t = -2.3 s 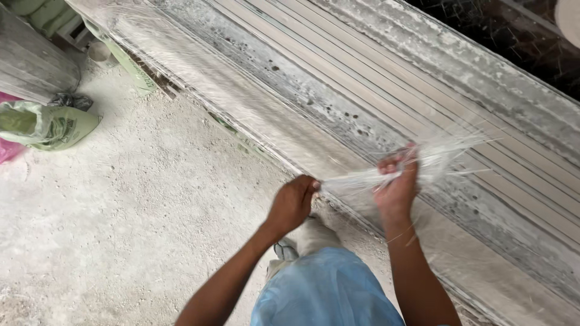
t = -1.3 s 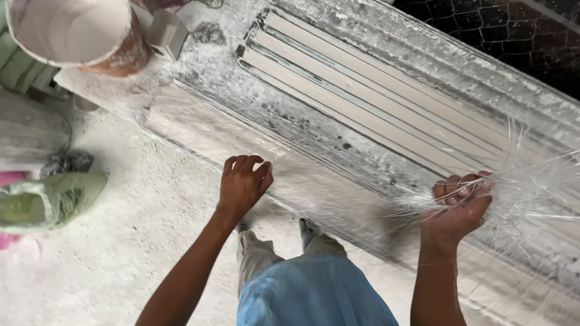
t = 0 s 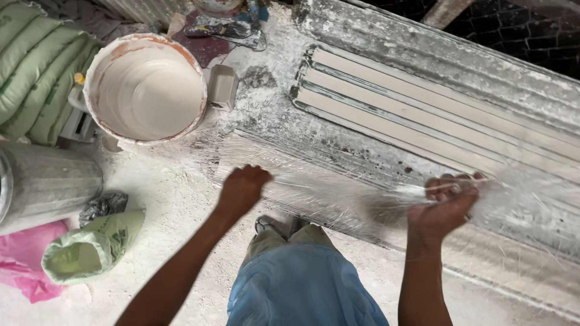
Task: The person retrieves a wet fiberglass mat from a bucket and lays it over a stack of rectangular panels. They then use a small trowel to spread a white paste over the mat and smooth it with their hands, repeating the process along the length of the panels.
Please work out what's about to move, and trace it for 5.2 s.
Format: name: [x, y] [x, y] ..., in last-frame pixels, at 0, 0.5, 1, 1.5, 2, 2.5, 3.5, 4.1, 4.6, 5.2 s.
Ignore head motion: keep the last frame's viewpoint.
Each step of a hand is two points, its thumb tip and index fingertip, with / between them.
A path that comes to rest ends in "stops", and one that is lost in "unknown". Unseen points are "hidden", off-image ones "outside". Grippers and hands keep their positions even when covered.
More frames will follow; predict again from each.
bundle of white fiberglass strands: [494, 192] [413, 153] [63, 134] outside hidden hidden hidden hidden hidden hidden
small plaster-coated plastic scoop: [222, 87] [222, 87] hidden hidden hidden hidden hidden [228, 86] [251, 88] [152, 76]
left hand: [258, 184]/[266, 179] [200, 160]/[202, 136] [19, 271]/[31, 259] outside/[17, 288] outside outside [193, 185]/[196, 179] [238, 102]/[232, 101] [240, 93]/[239, 89] [154, 86]/[144, 69]
right hand: [471, 182]/[466, 173] [400, 146]/[386, 148] [52, 139]/[51, 145] outside outside outside [252, 182]/[254, 180] [327, 175]/[332, 171] [360, 203]/[348, 200] [327, 165]/[314, 167]

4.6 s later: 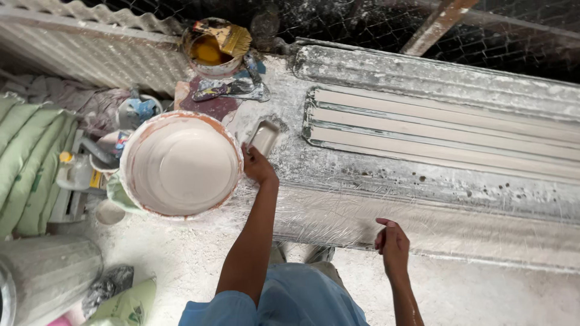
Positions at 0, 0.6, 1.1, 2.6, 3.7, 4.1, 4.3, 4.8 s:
small plaster-coated plastic scoop: [264, 138] [180, 149] [193, 167] [262, 188] [343, 199] [454, 212] [535, 223] outside
left hand: [248, 143]/[244, 138] [174, 158]/[158, 143] [186, 180]/[181, 158] [244, 198]/[243, 186] [332, 199]/[332, 186] [447, 211]/[446, 198] [529, 223]/[529, 209] outside
right hand: [392, 222]/[377, 221] [353, 194]/[340, 198] [351, 207]/[337, 210] [428, 265]/[412, 262] [484, 323]/[465, 313] outside outside outside

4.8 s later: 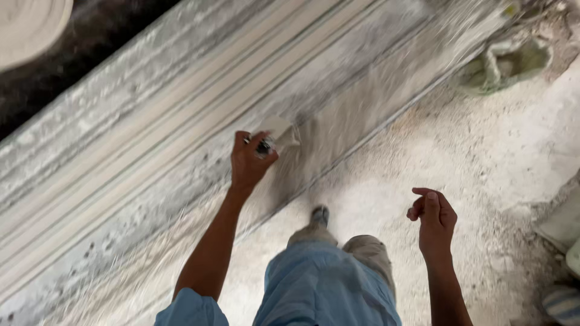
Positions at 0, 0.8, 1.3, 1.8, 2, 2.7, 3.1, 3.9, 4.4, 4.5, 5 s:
small plaster-coated plastic scoop: [275, 136] [419, 15] [455, 10] [428, 36] [373, 83] [199, 289] outside outside outside outside outside
left hand: [274, 151]/[266, 133] [423, 45]/[422, 20] [459, 32]/[449, 13] [431, 45]/[410, 38] [380, 86]/[361, 82] [211, 305]/[198, 301] outside outside outside outside outside
right hand: [431, 193]/[413, 191] [557, 42]/[533, 53] [557, 34]/[534, 46] [506, 30]/[488, 43] [464, 48]/[450, 61] [258, 203]/[256, 215] [137, 289]/[141, 298] outside outside stops

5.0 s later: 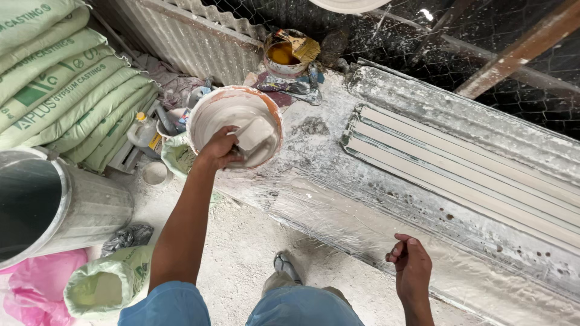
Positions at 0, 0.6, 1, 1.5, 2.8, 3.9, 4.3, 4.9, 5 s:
small plaster-coated plastic scoop: [253, 135] [296, 180] [284, 200] [287, 199] outside outside outside outside outside
left hand: [241, 138]/[242, 125] [270, 181]/[272, 165] [269, 195]/[267, 185] [277, 196]/[274, 183] outside/[577, 311] outside outside outside outside
right hand: [413, 240]/[397, 238] [446, 295]/[430, 290] outside outside outside outside outside outside outside

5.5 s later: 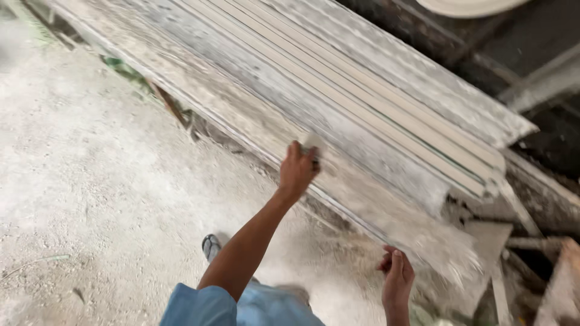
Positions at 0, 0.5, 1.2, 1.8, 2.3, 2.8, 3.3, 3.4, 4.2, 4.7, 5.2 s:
small plaster-coated plastic scoop: [311, 148] [186, 83] outside outside outside outside outside outside outside hidden hidden
left hand: [320, 170]/[316, 152] [204, 105]/[198, 84] [52, 11]/[46, 12] outside outside outside outside outside outside [49, 26]/[30, 13] [115, 78]/[92, 62]
right hand: [400, 252]/[385, 248] [259, 146]/[253, 149] [162, 40]/[161, 46] outside outside outside outside outside outside [108, 29]/[113, 19] [185, 81]/[183, 64]

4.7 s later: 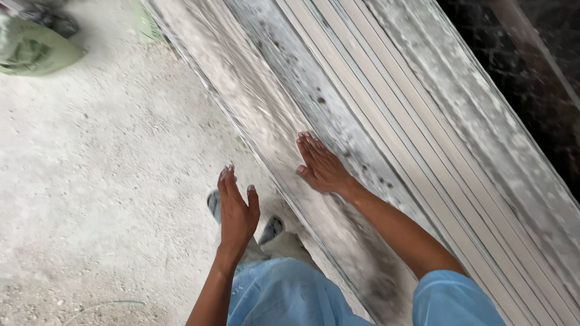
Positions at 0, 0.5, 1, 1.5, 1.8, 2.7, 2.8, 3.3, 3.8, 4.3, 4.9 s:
left hand: [249, 187]/[230, 166] [328, 310]/[311, 292] outside outside outside outside outside outside outside outside outside
right hand: [298, 165]/[300, 138] [374, 265]/[373, 233] outside outside outside outside outside outside outside outside outside

